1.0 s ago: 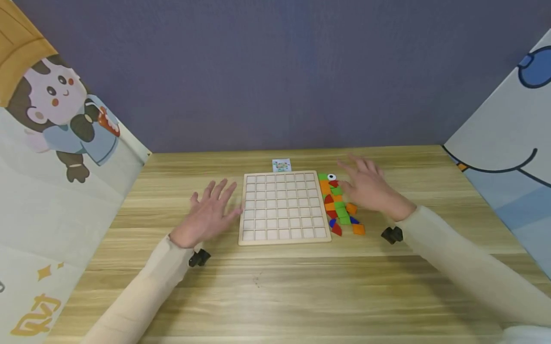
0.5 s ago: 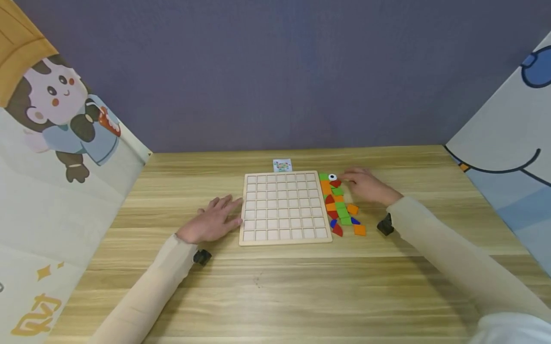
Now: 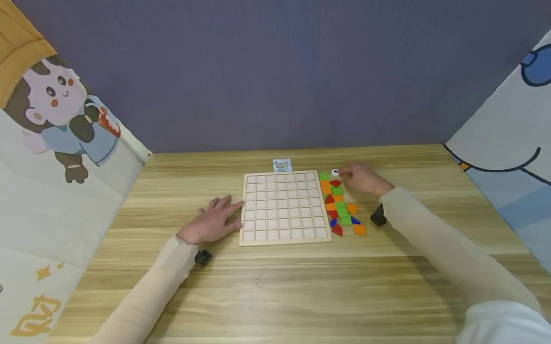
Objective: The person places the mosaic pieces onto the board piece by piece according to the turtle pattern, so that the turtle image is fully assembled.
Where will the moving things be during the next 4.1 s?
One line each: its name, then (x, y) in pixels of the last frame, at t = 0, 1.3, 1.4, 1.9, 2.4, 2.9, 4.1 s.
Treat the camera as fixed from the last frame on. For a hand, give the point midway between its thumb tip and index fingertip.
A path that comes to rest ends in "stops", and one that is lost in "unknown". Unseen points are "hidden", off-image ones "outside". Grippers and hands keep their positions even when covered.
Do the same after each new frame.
white eye tile: (335, 172) (318, 166) (312, 165) (294, 165) (263, 182) hidden (249, 189)
right hand: (343, 174) (321, 170) (317, 169) (298, 169) (266, 186) (252, 191) (271, 185)

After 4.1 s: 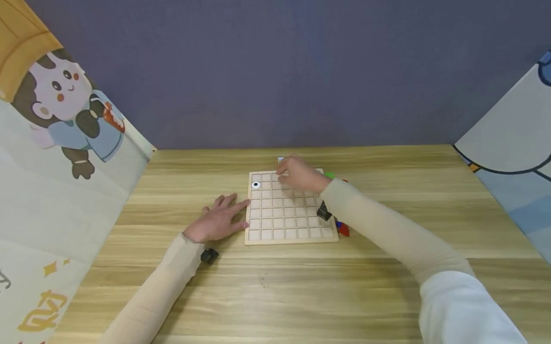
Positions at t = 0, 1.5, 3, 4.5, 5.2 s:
green square tile: (330, 175) (330, 171) (278, 182) (257, 191) (257, 191)
right hand: (280, 178) (340, 172) (283, 185) (292, 174) (349, 177)

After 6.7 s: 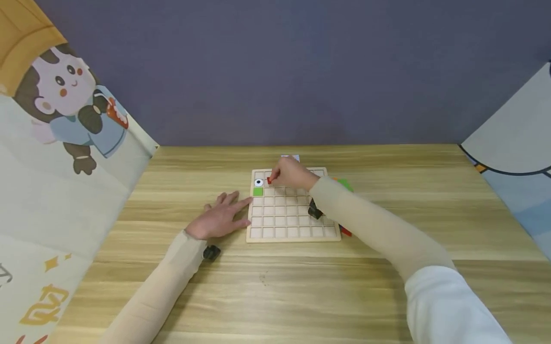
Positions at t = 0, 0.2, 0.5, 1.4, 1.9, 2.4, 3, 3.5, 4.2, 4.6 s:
green square tile: (344, 183) (344, 183) (344, 183) (344, 183) (344, 179) (344, 180) (289, 184) (266, 191) stops
right hand: (274, 184) (270, 186) (271, 187) (346, 182) (353, 184) (350, 182) (294, 188) (271, 194) (271, 196) (288, 185)

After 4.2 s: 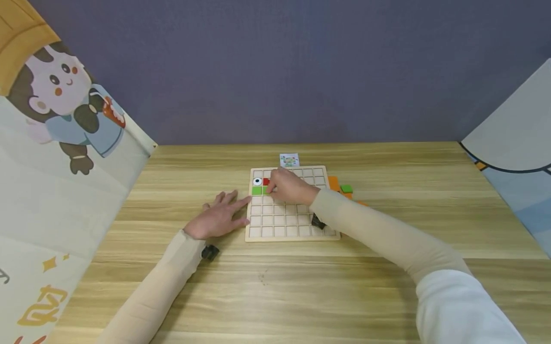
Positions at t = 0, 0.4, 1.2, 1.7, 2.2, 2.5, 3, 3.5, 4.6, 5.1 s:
green square tile: (346, 188) (346, 188) (346, 188) (343, 185) (301, 191) (273, 200) (267, 198) stops
right hand: (270, 195) (288, 184) (354, 193) (348, 190) (307, 197) (279, 203) (271, 202) (271, 206) (343, 206) (341, 204)

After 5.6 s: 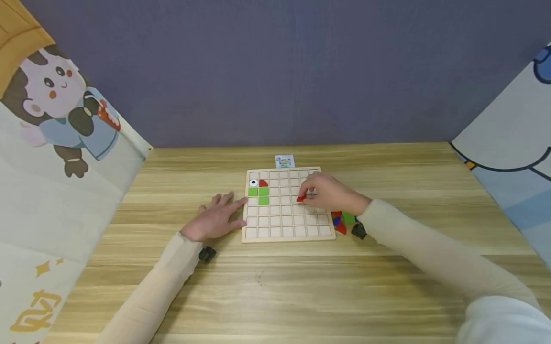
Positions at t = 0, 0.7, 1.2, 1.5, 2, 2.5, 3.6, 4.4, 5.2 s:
red quarter-circle tile: (301, 199) (260, 208) stops
red quarter-circle tile: (337, 214) hidden hidden hidden hidden hidden (337, 211) (334, 210) (273, 191)
right hand: (304, 204) (262, 210) (263, 213) (262, 214) (263, 213) (285, 197) (344, 216) (337, 214) (277, 194)

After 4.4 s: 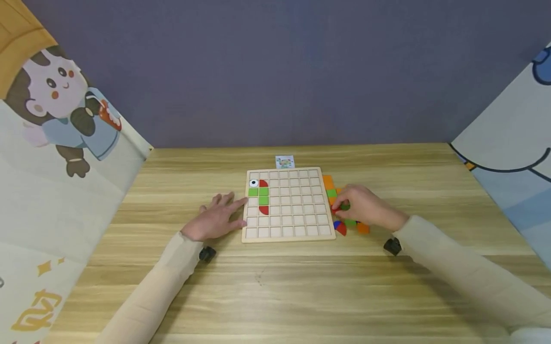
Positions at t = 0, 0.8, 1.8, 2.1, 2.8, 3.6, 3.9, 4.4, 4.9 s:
red quarter-circle tile: (334, 210) (273, 192) stops
right hand: (337, 215) (277, 194) (274, 194) (273, 193) (272, 191) (285, 194) (317, 189) (348, 199) (347, 191)

